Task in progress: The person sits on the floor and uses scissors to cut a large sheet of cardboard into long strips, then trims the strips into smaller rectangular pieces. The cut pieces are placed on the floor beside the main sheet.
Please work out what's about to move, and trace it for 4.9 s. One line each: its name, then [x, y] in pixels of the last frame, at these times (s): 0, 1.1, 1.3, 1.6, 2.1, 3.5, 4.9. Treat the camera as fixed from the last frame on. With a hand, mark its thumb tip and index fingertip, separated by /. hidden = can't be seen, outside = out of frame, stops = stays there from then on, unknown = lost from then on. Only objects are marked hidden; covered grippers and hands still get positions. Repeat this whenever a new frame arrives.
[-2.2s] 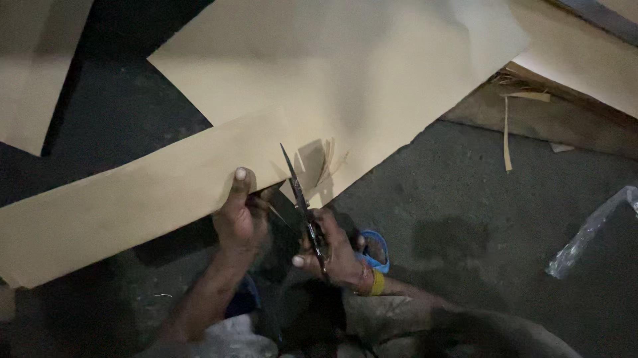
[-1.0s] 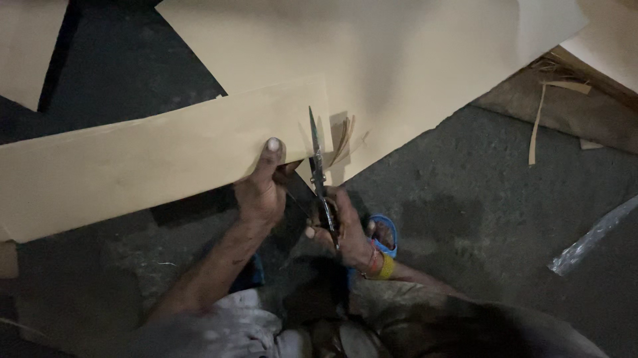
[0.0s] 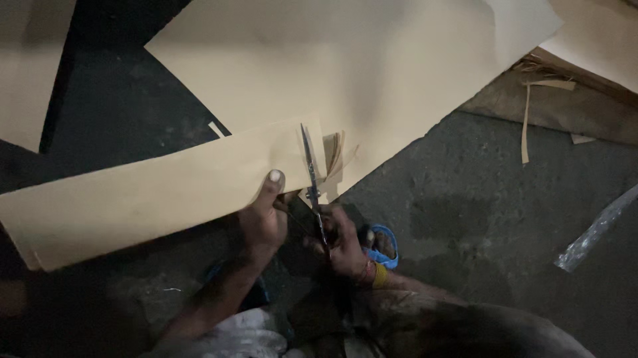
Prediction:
large metal scissors: [315, 195] [314, 172] [316, 169] [333, 143] [314, 205] [309, 206] [310, 190]
stack of tan cardboard strips: [167, 196] [172, 197] [173, 208] [196, 198] [163, 177] [186, 186] [201, 196]
left hand: [274, 177]/[284, 178] [281, 176]/[280, 168] [268, 185]/[269, 180] [266, 196]/[274, 186] [229, 166]/[237, 171] [253, 171]/[258, 167] [267, 188]/[269, 186]
right hand: [307, 239]/[312, 208] [302, 213]/[310, 198] [302, 211]/[313, 185] [312, 187]/[328, 165] [313, 264]/[323, 216] [306, 250]/[314, 222] [304, 232]/[312, 207]

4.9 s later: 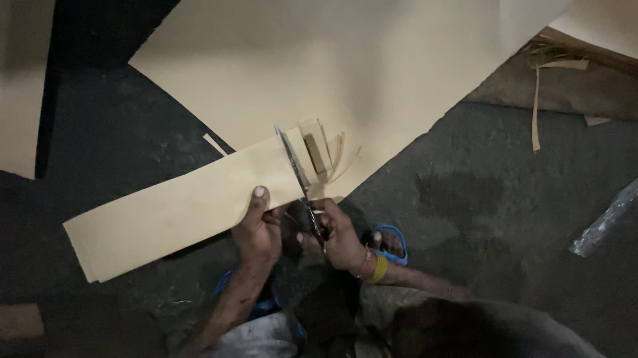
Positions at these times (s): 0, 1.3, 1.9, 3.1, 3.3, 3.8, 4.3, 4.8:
large metal scissors: [303, 191] [309, 176] [295, 204] [298, 206] [302, 197] [301, 198] [300, 186] [298, 178]
stack of tan cardboard strips: [189, 204] [115, 231] [141, 209] [144, 215] [156, 220] [157, 219] [158, 224] [166, 221]
left hand: [259, 192]/[261, 189] [232, 197]/[226, 182] [237, 178]/[241, 170] [241, 183]/[252, 181] [257, 196]/[259, 177] [250, 186]/[262, 185] [258, 193]/[263, 192] [260, 187]/[264, 188]
right hand: [299, 234]/[306, 208] [298, 229]/[311, 191] [291, 262]/[300, 213] [296, 254]/[302, 222] [294, 248]/[301, 215] [294, 246]/[301, 218] [296, 239]/[302, 213] [290, 222]/[299, 201]

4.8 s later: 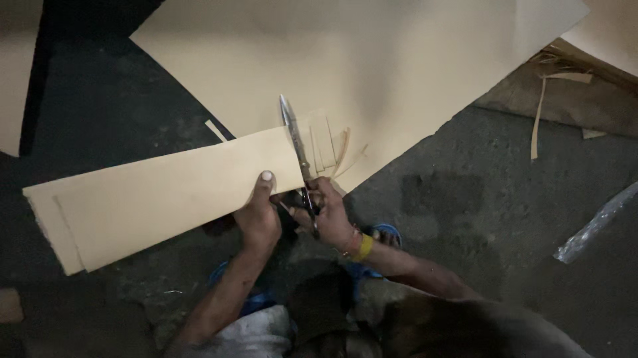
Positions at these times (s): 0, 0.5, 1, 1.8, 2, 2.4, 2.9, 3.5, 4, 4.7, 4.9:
large metal scissors: [302, 166] [314, 139] [300, 188] [292, 192] [294, 191] [296, 194] [296, 187] [300, 179] [300, 172] [313, 143] [313, 131]
stack of tan cardboard strips: [167, 199] [158, 220] [105, 201] [145, 184] [145, 184] [153, 187] [167, 193] [178, 196] [174, 202] [183, 215] [177, 196]
left hand: [264, 171]/[267, 173] [262, 200]/[262, 186] [197, 161]/[201, 151] [241, 165]/[243, 158] [240, 170]/[246, 161] [246, 170]/[248, 164] [250, 181]/[255, 168] [261, 187]/[267, 175] [264, 186]/[269, 193] [261, 203]/[259, 191] [243, 189]/[247, 194]
right hand: [291, 209]/[301, 189] [295, 188]/[312, 164] [292, 248]/[302, 201] [286, 250]/[295, 205] [288, 248]/[296, 205] [292, 247]/[301, 212] [287, 239]/[295, 204] [289, 229]/[300, 195] [288, 219]/[301, 188] [294, 194]/[312, 165] [297, 186]/[314, 156]

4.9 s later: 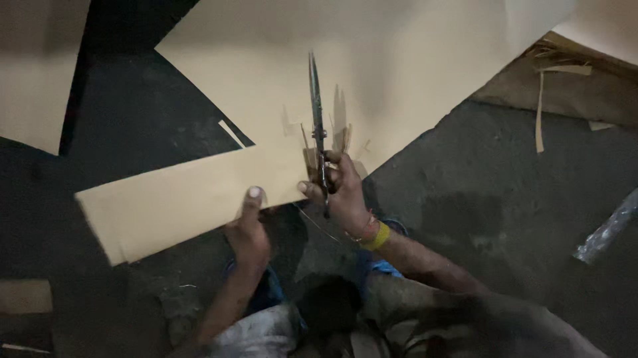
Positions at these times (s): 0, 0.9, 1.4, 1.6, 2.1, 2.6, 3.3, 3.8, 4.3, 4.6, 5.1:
large metal scissors: [319, 135] [302, 193] [302, 194] [304, 195] [307, 197] [307, 190] [308, 182] [306, 173] [315, 144] [307, 190] [300, 191]
stack of tan cardboard strips: [194, 201] [182, 180] [189, 184] [191, 185] [201, 186] [208, 195] [213, 201] [215, 196] [208, 203] [176, 180] [199, 171]
left hand: [255, 192]/[259, 197] [243, 169]/[249, 159] [250, 173]/[258, 169] [253, 172]/[261, 168] [253, 177]/[260, 169] [262, 178]/[272, 176] [269, 186]/[278, 193] [270, 185]/[276, 189] [259, 203]/[261, 194] [223, 170]/[219, 159] [245, 164]/[252, 158]
right hand: [306, 188]/[321, 159] [293, 249]/[306, 206] [294, 248]/[305, 206] [297, 245]/[305, 210] [300, 245]/[308, 217] [299, 239]/[306, 210] [300, 229]/[308, 206] [296, 218]/[305, 198] [301, 193]/[315, 168] [298, 244]/[308, 200] [292, 248]/[305, 203]

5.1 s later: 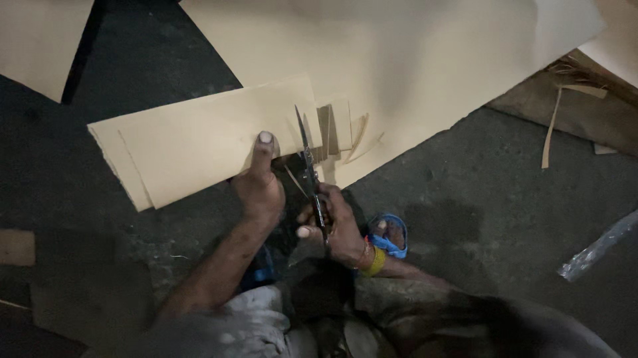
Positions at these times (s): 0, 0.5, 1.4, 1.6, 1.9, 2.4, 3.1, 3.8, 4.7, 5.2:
large metal scissors: [311, 174] [313, 175] [318, 176] [315, 177] [318, 168] [317, 162] [345, 127] [314, 184] [318, 181] [320, 178]
stack of tan cardboard strips: [209, 141] [215, 143] [233, 160] [230, 160] [240, 165] [240, 165] [237, 175] [225, 143] [230, 143] [244, 154]
left hand: [261, 139]/[266, 134] [268, 143]/[275, 142] [278, 153]/[288, 154] [278, 156]/[285, 158] [284, 162]/[289, 162] [284, 165]/[286, 163] [277, 189]/[274, 180] [265, 147]/[271, 144] [265, 146]/[271, 138] [271, 159]/[282, 157]
right hand: [298, 232]/[315, 187] [300, 226]/[311, 193] [302, 226]/[314, 197] [298, 223]/[312, 195] [304, 214]/[312, 189] [301, 204]/[314, 182] [319, 175]/[340, 150] [300, 240]/[315, 194] [303, 233]/[316, 200] [304, 227]/[319, 190]

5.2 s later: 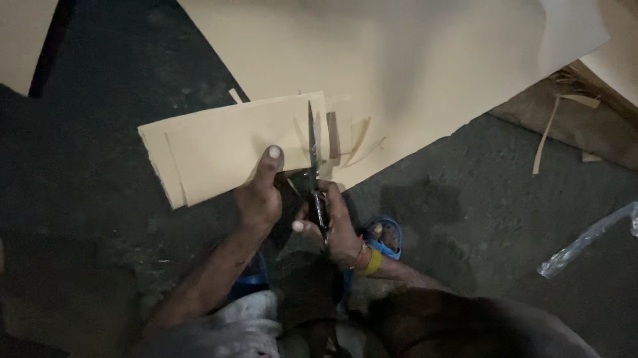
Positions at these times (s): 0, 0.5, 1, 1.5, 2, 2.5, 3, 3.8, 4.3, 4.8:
large metal scissors: [315, 174] [320, 170] [316, 167] [315, 155] [355, 198] [390, 143] [364, 189] hidden hidden hidden
stack of tan cardboard strips: [237, 146] [247, 155] [246, 160] [242, 157] [95, 262] outside outside outside outside outside
left hand: [267, 153]/[277, 151] [290, 165]/[288, 163] [283, 165]/[286, 169] [279, 162]/[274, 158] [147, 250]/[159, 241] [78, 349]/[84, 345] [70, 313]/[68, 311] outside outside outside
right hand: [297, 225]/[313, 186] [298, 217]/[314, 186] [302, 214]/[313, 187] [300, 200]/[310, 179] [354, 246]/[362, 216] [361, 222]/[370, 199] [351, 220]/[359, 202] unknown

